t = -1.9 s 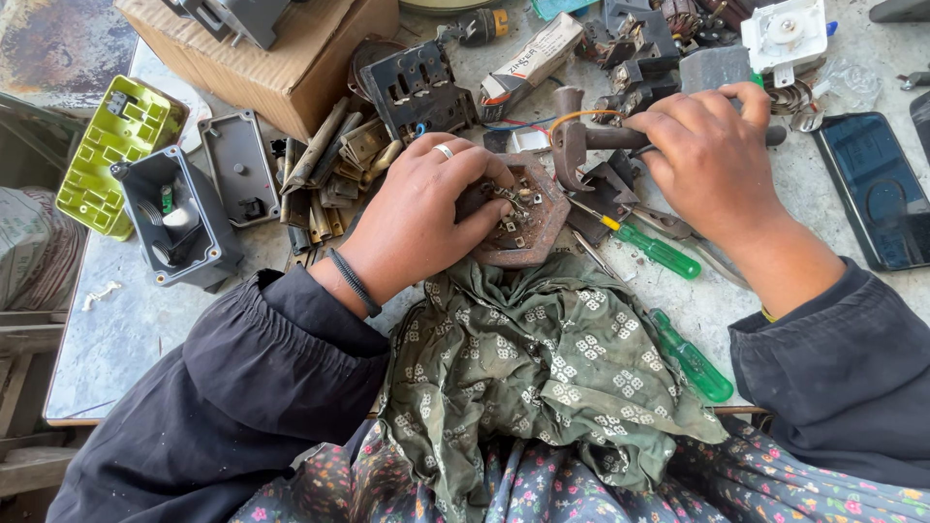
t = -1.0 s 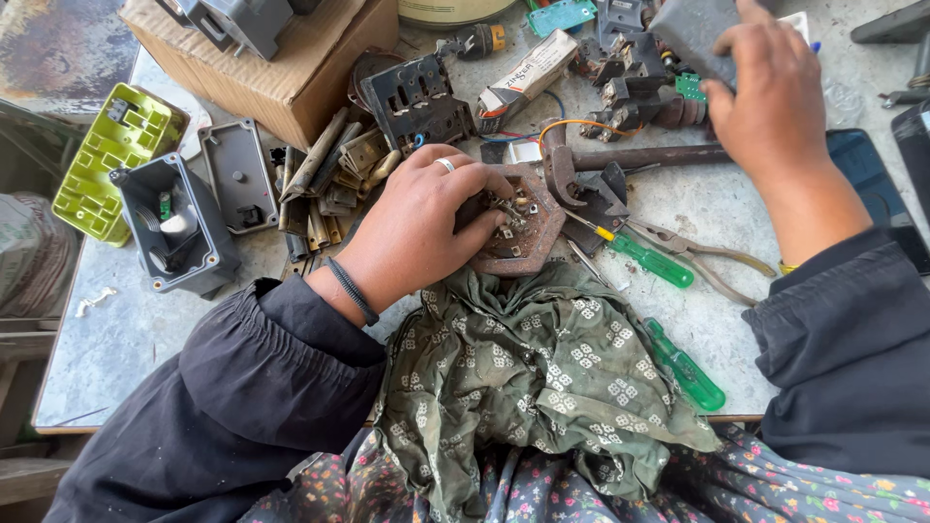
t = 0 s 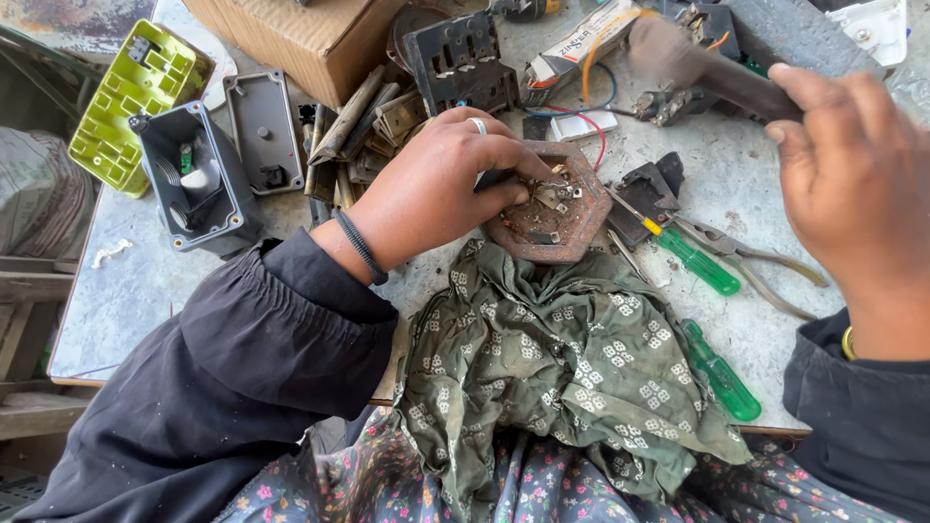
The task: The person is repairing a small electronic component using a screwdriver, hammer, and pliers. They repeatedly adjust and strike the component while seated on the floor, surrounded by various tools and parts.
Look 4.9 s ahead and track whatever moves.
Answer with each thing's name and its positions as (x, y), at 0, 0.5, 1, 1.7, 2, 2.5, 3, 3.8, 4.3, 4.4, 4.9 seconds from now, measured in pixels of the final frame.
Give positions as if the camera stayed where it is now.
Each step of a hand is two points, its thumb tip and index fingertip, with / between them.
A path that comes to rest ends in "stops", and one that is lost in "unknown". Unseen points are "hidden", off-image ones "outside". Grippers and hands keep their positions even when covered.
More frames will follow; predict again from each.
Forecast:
rusty claw hammer: (734, 83) (670, 166) (690, 153) (670, 164) (653, 178) (680, 163) (627, 183) (620, 184) (651, 168) (658, 169) (648, 176)
small metal switch component: (552, 193) (539, 189) (541, 193) (541, 198) (545, 203) (551, 193) (556, 193) (553, 190) (551, 182) (548, 178) (536, 179)
left hand: (522, 202)/(541, 173) (513, 190)/(524, 141) (515, 204)/(522, 171) (516, 194)/(528, 176) (519, 212)/(535, 188) (529, 204)/(544, 153) (529, 192)/(541, 120) (528, 188)/(539, 119) (527, 197)/(545, 127) (531, 204)/(550, 131) (517, 187)/(545, 161)
right hand: (760, 134)/(780, 99) (705, 227)/(716, 155) (713, 230)/(712, 153) (702, 239)/(701, 165) (694, 252)/(691, 175) (706, 243)/(711, 171) (682, 253)/(671, 186) (657, 257)/(640, 184) (681, 250)/(676, 177) (685, 248)/(687, 169) (682, 247)/(683, 167)

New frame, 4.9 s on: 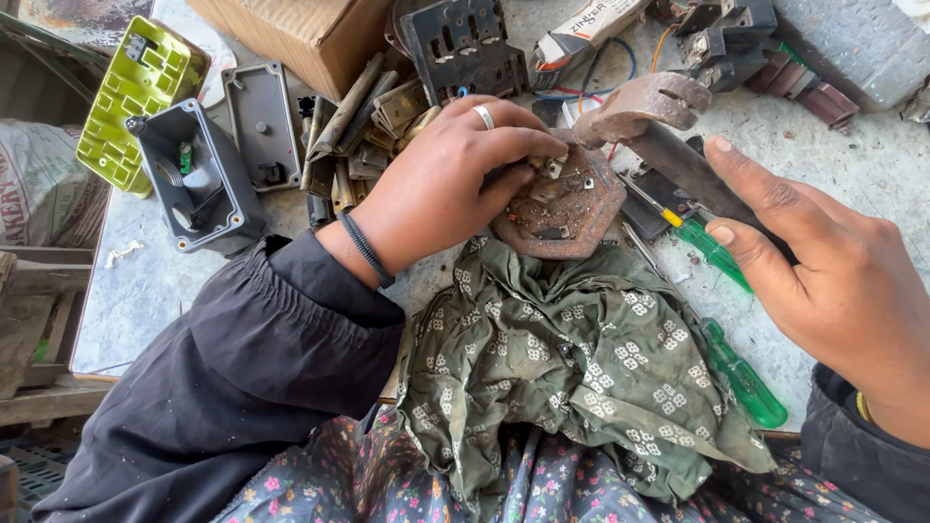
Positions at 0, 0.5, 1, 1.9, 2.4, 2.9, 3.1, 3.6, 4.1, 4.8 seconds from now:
rusty claw hammer: (676, 160) (708, 158) (653, 182) (680, 132) (690, 179) stops
small metal switch component: (551, 166) (564, 174) (562, 177) (564, 171) (608, 251) (602, 286) (602, 297) (603, 301) (614, 259) (617, 255)
left hand: (531, 175)/(561, 146) (541, 200)/(530, 167) (532, 185)/(531, 165) (539, 164)/(553, 154) (579, 242)/(594, 226) (580, 308)/(605, 264) (590, 325)/(607, 274) (590, 322)/(605, 266) (599, 278)/(610, 228) (589, 261)/(603, 238)
right hand: (713, 236)/(717, 148) (721, 243)/(731, 162) (707, 256)/(698, 180) (715, 187)/(706, 117) (625, 306)/(631, 214) (610, 326)/(628, 269) (611, 340)/(631, 288) (616, 343)/(634, 306) (631, 301)/(631, 249) (623, 295)/(639, 246)

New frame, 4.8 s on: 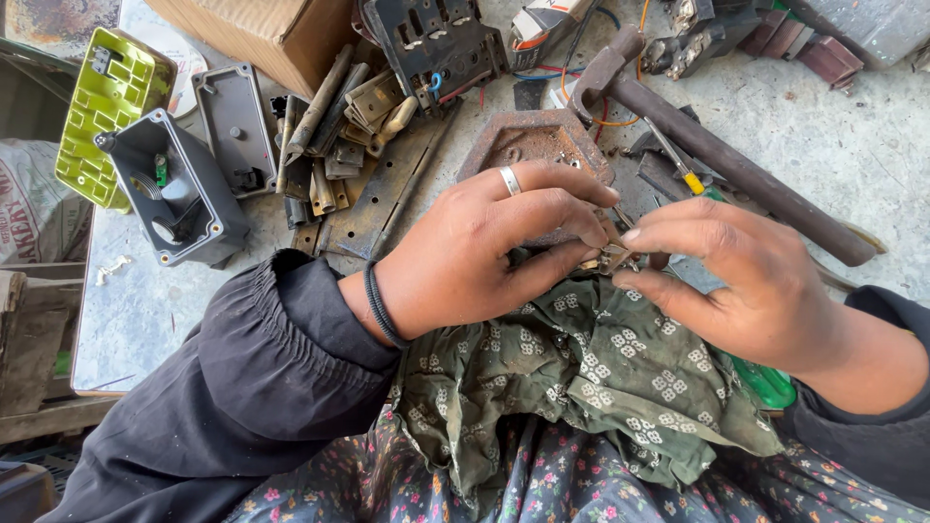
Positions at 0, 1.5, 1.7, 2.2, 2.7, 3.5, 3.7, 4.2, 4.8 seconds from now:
small metal switch component: (613, 247) (624, 242) (625, 243) (623, 246) (627, 257) (632, 253) (631, 247) (626, 232) (638, 239)
left hand: (582, 257)/(596, 234) (599, 280)/(623, 218) (599, 269)/(616, 200) (594, 263)/(609, 202) (595, 262)/(614, 207) (601, 274)/(605, 227) (602, 264)/(610, 225) (595, 250)/(609, 193) (599, 273)/(610, 224)
right hand: (622, 285)/(637, 235) (642, 249)/(666, 231) (629, 267)/(656, 217) (628, 264)/(658, 223) (631, 280)/(638, 236) (672, 240)/(646, 276) (669, 250)/(633, 265) (661, 268)/(635, 237) (696, 241)/(662, 239)

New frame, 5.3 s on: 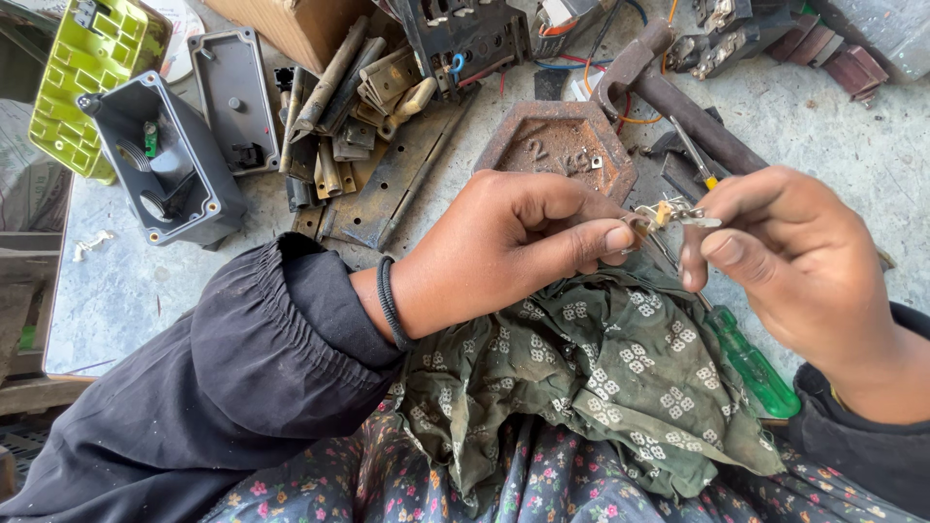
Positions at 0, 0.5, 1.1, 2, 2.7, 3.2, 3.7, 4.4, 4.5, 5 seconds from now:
small metal switch component: (668, 218) (664, 245) (667, 252) (617, 168) (572, 166) (570, 167) (568, 174) (560, 170) (561, 174) (562, 179)
green screwdriver with yellow collar: (711, 182) (711, 182) (711, 182) (711, 182) (760, 214) (822, 159) (787, 214) (681, 218) (677, 216) (615, 260)
left hand: (618, 245)/(626, 234) (620, 251)/(621, 256) (623, 282)/(642, 223) (594, 206)/(612, 157) (559, 186)/(582, 156) (558, 192)/(589, 145) (560, 196)/(571, 138) (547, 183)/(588, 133) (544, 175)/(586, 136) (536, 178)/(581, 155)
right hand: (720, 240)/(707, 214) (679, 278)/(686, 224) (676, 282)/(713, 245) (701, 230)/(735, 153) (748, 252)/(760, 184) (828, 202)/(869, 165) (881, 229)/(875, 181) (760, 200)/(862, 149) (757, 199)/(870, 148) (690, 211)/(814, 155)

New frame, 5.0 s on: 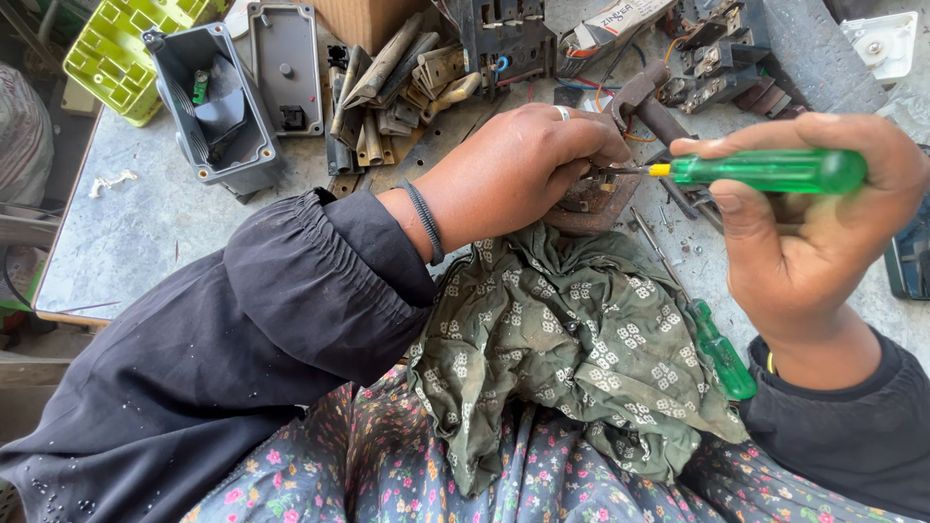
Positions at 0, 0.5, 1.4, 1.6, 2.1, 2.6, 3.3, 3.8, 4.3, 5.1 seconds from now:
rusty claw hammer: (668, 131) (668, 131) (668, 131) (668, 131) (679, 120) (769, 217) stops
small metal switch component: (596, 177) (596, 183) (597, 180) (602, 178) (614, 185) (624, 193) (607, 178) (603, 178) stops
green screwdriver with yellow collar: (712, 171) (710, 167) (757, 160) (759, 177) (774, 184) (739, 131) (692, 128) (690, 113) (692, 112) (713, 125)
left hand: (577, 172)/(619, 154) (578, 175)/(620, 153) (648, 205)/(675, 135) (660, 195)/(676, 147) (658, 195)/(672, 163) (639, 151)/(646, 127) (628, 143)/(647, 113) (630, 144)/(645, 112) (630, 144)/(641, 110) (634, 154)/(652, 115)
right hand: (716, 191)/(815, 141) (703, 175)/(777, 129) (710, 186)/(798, 123) (687, 197)/(755, 124) (720, 158)/(722, 145) (666, 195)/(681, 168) (629, 187)/(629, 161) (627, 189)/(634, 160) (630, 192)/(631, 165) (639, 199)/(650, 161)

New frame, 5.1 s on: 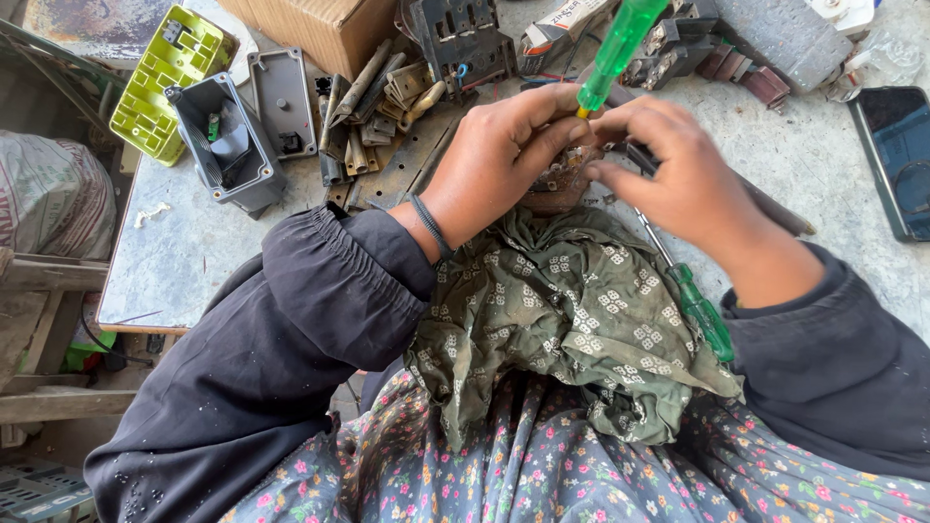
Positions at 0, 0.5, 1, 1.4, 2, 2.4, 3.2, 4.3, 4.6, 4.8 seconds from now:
rusty claw hammer: (625, 99) (648, 122) (674, 81) (896, 235) (755, 45) (635, 103) (658, 110) stops
small metal switch component: (567, 164) (567, 164) (567, 164) (567, 164) (567, 164) (567, 164) (561, 160) (570, 148) (567, 142) (561, 137)
green screwdriver with yellow collar: (600, 80) (600, 82) (601, 74) (606, 82) (577, 65) (561, 56) (711, 122) (714, 169) stops
left hand: (575, 128)/(584, 91) (577, 132)/(586, 97) (577, 129)/(584, 91) (576, 141)/(579, 105) (558, 119)/(562, 90) (550, 118)/(547, 93) (548, 155)/(557, 121) (559, 147)/(561, 119) (568, 154)/(563, 117) (577, 151)/(557, 118)
right hand: (595, 172)/(598, 136) (666, 144)/(677, 119) (704, 110)/(707, 68) (803, 118)/(832, 39) (744, 113)/(771, 32) (649, 130)/(651, 97) (748, 114)/(738, 121) (725, 200)/(733, 155) stops

